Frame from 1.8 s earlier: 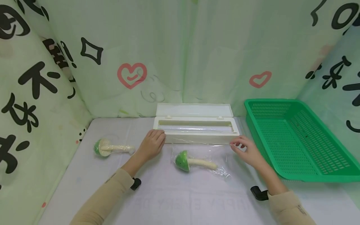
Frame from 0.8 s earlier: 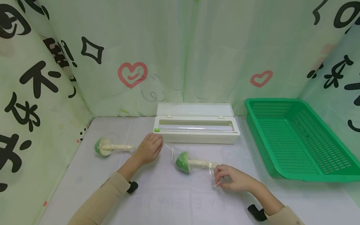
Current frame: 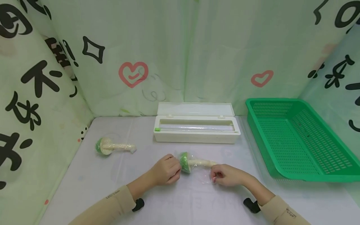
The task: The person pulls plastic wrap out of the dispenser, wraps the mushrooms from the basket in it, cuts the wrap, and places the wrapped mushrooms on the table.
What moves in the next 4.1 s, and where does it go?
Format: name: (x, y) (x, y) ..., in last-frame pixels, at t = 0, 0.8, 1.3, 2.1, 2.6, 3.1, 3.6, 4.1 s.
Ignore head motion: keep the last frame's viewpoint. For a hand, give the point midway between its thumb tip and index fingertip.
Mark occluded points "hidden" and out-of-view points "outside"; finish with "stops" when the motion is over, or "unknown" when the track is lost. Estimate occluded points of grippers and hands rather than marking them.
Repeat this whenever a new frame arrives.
green-capped toy mushroom: (194, 162) (194, 162) (191, 162) (189, 162) (188, 161) (188, 159) (187, 156) (186, 151)
clear plastic wrap sheet: (197, 169) (196, 169) (191, 163) (189, 162) (188, 161) (188, 160) (187, 157) (186, 151)
left hand: (184, 168) (187, 170) (184, 157) (187, 156) (187, 157) (189, 155) (187, 153) (187, 149)
right hand: (219, 179) (218, 178) (200, 161) (196, 163) (195, 162) (196, 161) (196, 160) (195, 153)

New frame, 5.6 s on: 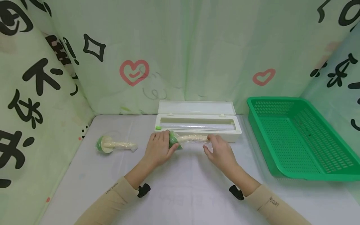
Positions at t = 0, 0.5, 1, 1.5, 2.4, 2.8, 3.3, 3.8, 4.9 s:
green-capped toy mushroom: (186, 139) (186, 136) (185, 138) (185, 139) (189, 147) (188, 147) (182, 143) (148, 144) (103, 164)
clear plastic wrap sheet: (188, 139) (188, 137) (186, 139) (186, 140) (189, 148) (189, 148) (183, 144) (149, 145) (104, 164)
left hand: (178, 137) (178, 136) (177, 138) (178, 139) (186, 146) (186, 146) (177, 142) (143, 141) (102, 157)
right hand: (210, 142) (210, 144) (209, 140) (206, 141) (205, 142) (205, 143) (199, 140) (172, 145) (130, 164)

